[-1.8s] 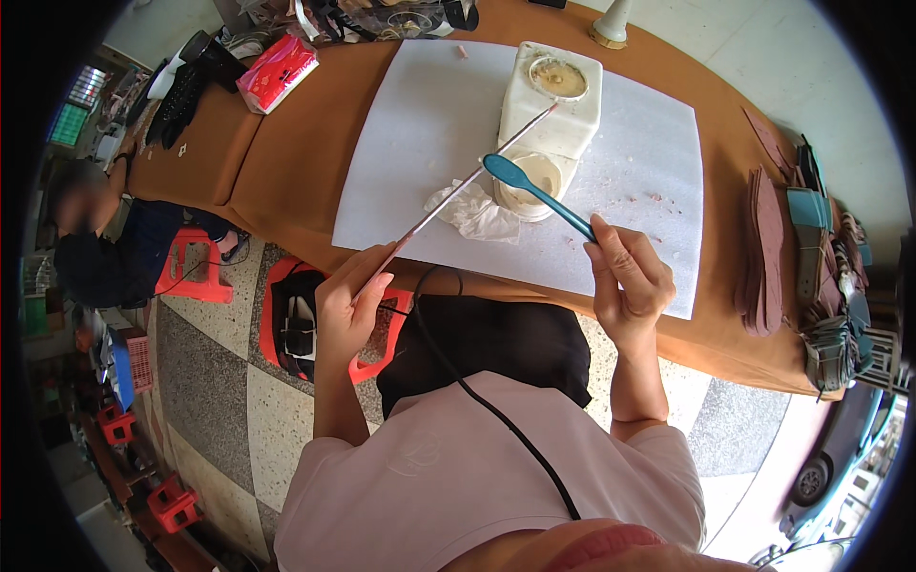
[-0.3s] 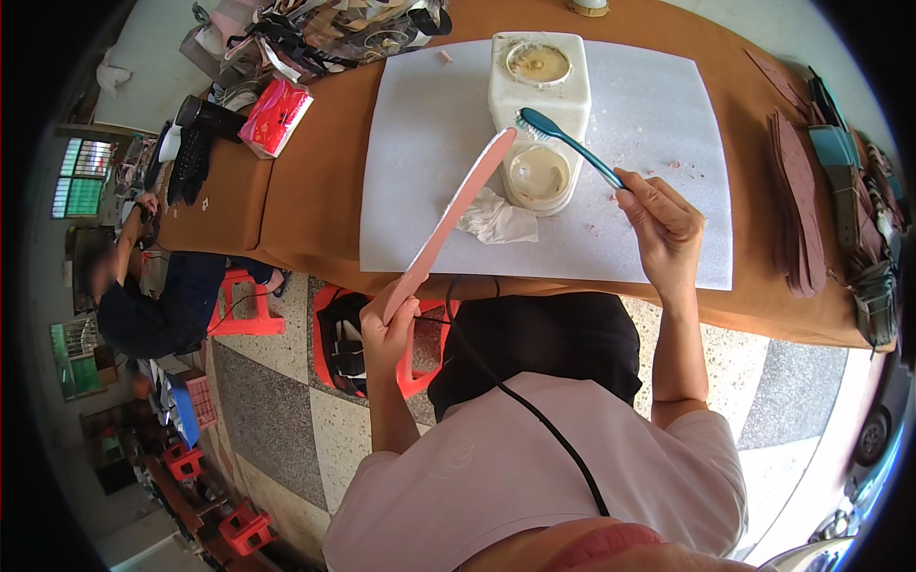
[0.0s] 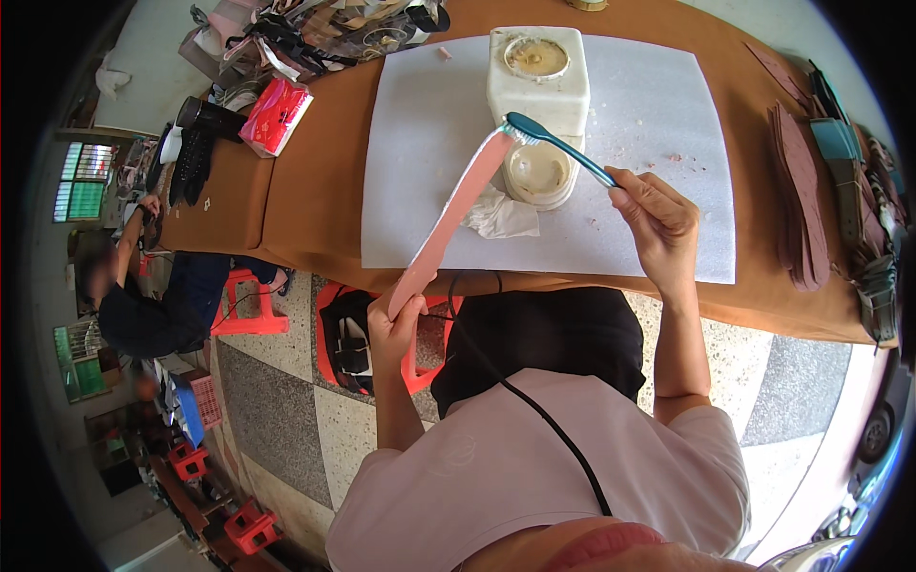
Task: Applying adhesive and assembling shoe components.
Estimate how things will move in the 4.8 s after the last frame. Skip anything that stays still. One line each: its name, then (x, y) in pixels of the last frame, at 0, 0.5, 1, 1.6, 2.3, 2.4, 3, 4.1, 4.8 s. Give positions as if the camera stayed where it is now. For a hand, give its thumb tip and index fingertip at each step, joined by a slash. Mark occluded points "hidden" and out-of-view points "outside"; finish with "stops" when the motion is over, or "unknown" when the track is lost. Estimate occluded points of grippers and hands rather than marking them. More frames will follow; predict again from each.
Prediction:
pinkish-brown insole: (451, 217) (453, 212) (453, 168) (502, 173) (418, 157) (419, 161) (417, 171) (434, 159) (455, 151)
teal and white toothbrush: (580, 147) (571, 148) (541, 153) (501, 134) (561, 154) (552, 159) (547, 147) (554, 162) (622, 133)
left hand: (418, 299)/(423, 278) (428, 293)/(437, 278) (450, 261)/(477, 257) (452, 341)/(495, 245) (394, 227)/(428, 231) (392, 230)/(427, 234) (389, 240)/(422, 247) (387, 247)/(414, 240) (387, 239)/(408, 231)

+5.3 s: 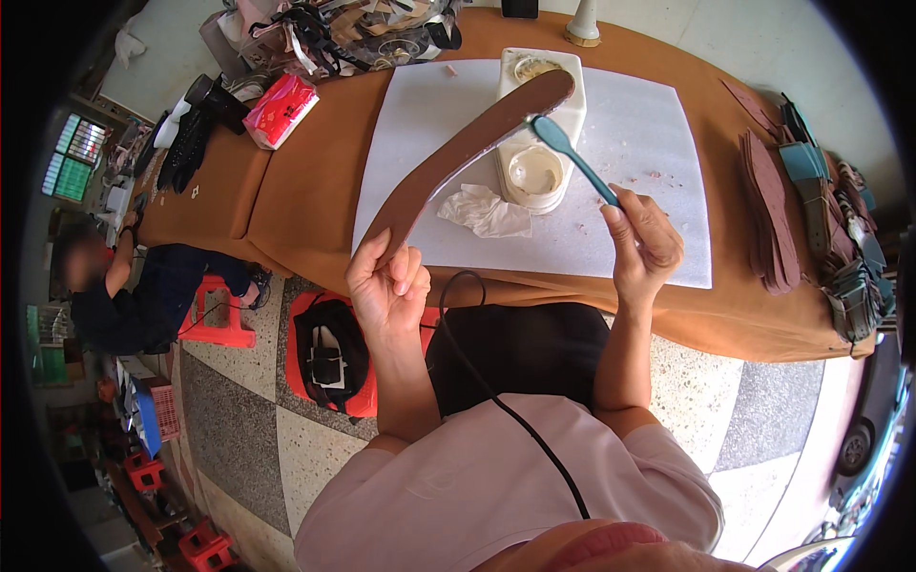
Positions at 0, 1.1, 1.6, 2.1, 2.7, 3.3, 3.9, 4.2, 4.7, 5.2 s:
pinkish-brown insole: (461, 149) (465, 158) (467, 169) (467, 173) (466, 178) (460, 183) (459, 182) (467, 183) (424, 175) (403, 170)
teal and white toothbrush: (585, 170) (600, 180) (618, 161) (620, 167) (620, 157) (619, 168) (618, 157) (616, 155) (514, 198) (536, 208)
right hand: (607, 203)/(615, 185) (614, 215)/(620, 196) (621, 205)/(624, 187) (623, 210)/(621, 196) (623, 198)/(622, 185) (625, 207)/(629, 192) (628, 205)/(624, 191) (625, 202)/(622, 189) (561, 223)/(562, 204) (573, 231)/(571, 218)

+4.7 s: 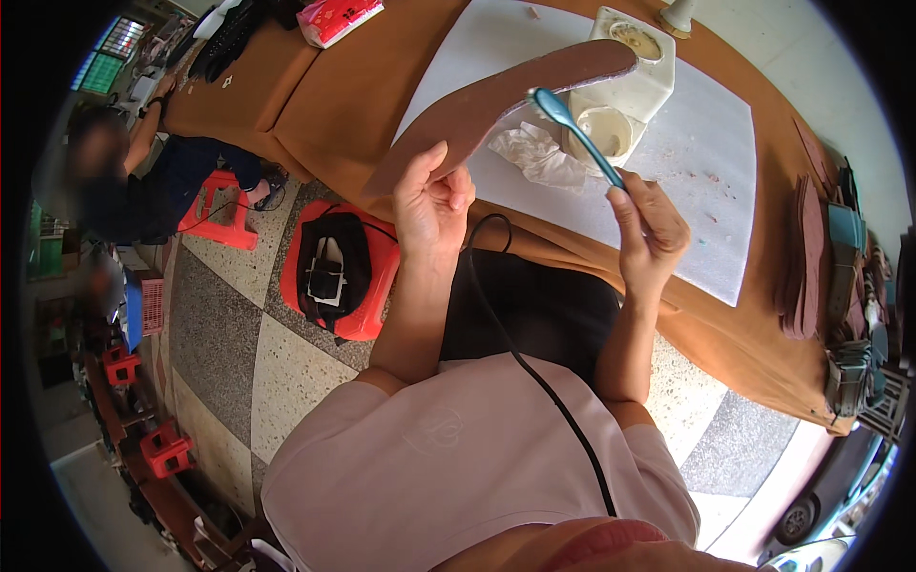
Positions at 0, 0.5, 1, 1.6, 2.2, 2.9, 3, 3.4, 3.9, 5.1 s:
pinkish-brown insole: (490, 100) (469, 87) (465, 77) (508, 157) (464, 154) (430, 122) (435, 113) (444, 118) (517, 94) (440, 78)
teal and white toothbrush: (590, 146) (605, 167) (654, 167) (653, 153) (653, 147) (656, 166) stops
left hand: (434, 142)/(448, 162) (414, 143)/(429, 164) (413, 141)/(430, 155) (482, 201)/(489, 199) (436, 208)/(450, 207) (431, 174)/(438, 176) (435, 170)/(441, 171) (456, 178)/(459, 178) (495, 222)/(508, 192) (462, 148)/(467, 132)
right hand: (617, 190)/(624, 172) (624, 203)/(626, 190) (671, 198)/(675, 188) (671, 184)/(673, 173) (669, 177)/(676, 163) (677, 200)/(686, 191) (677, 201)/(686, 193) (689, 197)/(693, 187) (519, 158)/(507, 145) outside

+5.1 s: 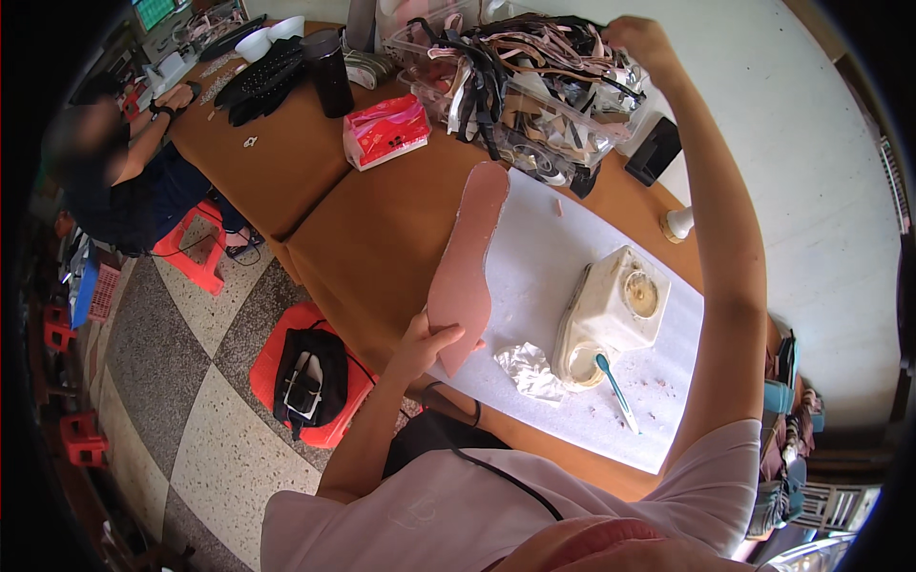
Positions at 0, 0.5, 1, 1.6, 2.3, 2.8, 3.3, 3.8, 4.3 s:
pinkish-brown insole: (467, 265) (476, 277) (474, 295) (497, 319) (497, 319) (472, 286) (475, 291) (519, 398) (581, 471)
dark edging strip: hidden hidden (758, 518) (556, 404) (539, 392) (537, 403) (531, 404) (555, 407) (576, 413)
left hand: (462, 327)/(468, 306) (462, 336)/(472, 316) (449, 318)/(457, 309) (508, 385)/(506, 352) (471, 310)/(458, 301) (460, 304)/(415, 265) (442, 280)/(425, 265) (414, 340)/(417, 326) (517, 413)/(537, 407)

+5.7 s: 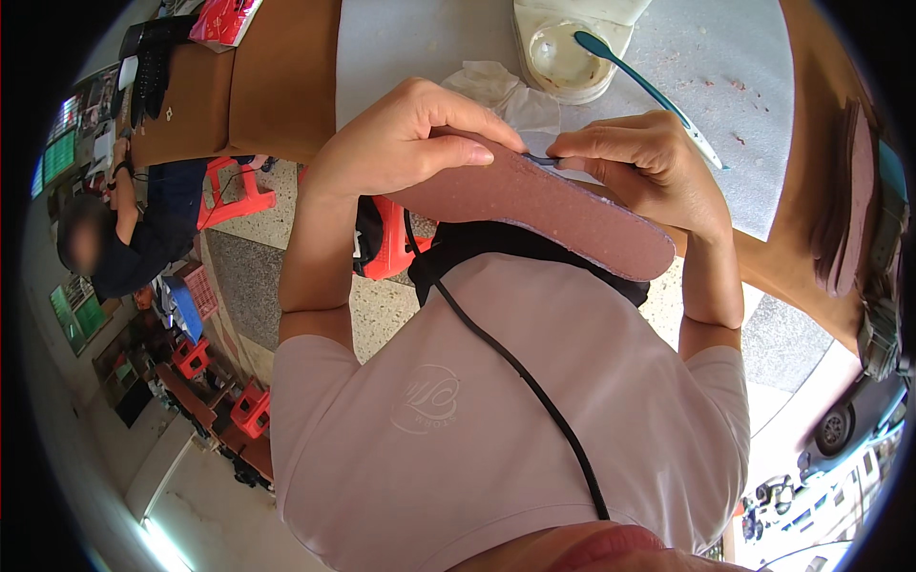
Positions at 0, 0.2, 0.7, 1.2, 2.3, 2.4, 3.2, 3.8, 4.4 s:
pinkish-brown insole: (522, 200) (522, 199) (527, 198) (527, 200) (524, 211) (523, 212) hidden hidden (574, 240)
dark edging strip: (555, 162) (552, 165) (574, 167) (584, 170) (594, 191) (593, 190) (555, 248) (551, 205) (576, 214)
left hand: (480, 156)/(512, 147) (479, 155)/(512, 147) (482, 153)/(516, 147) (475, 156)/(510, 146) (446, 168)/(476, 153) (447, 168)/(478, 153) (479, 256)/(509, 244) (482, 224)/(528, 207) (546, 206)/(512, 210)
right hand: (585, 160)/(563, 149) (585, 163)/(559, 151) (593, 175)/(564, 164) (622, 176)/(595, 165) (673, 220)/(650, 202) (674, 221)/(651, 203) (577, 257)/(585, 234) (578, 212)/(572, 209) (600, 209)/(597, 194)

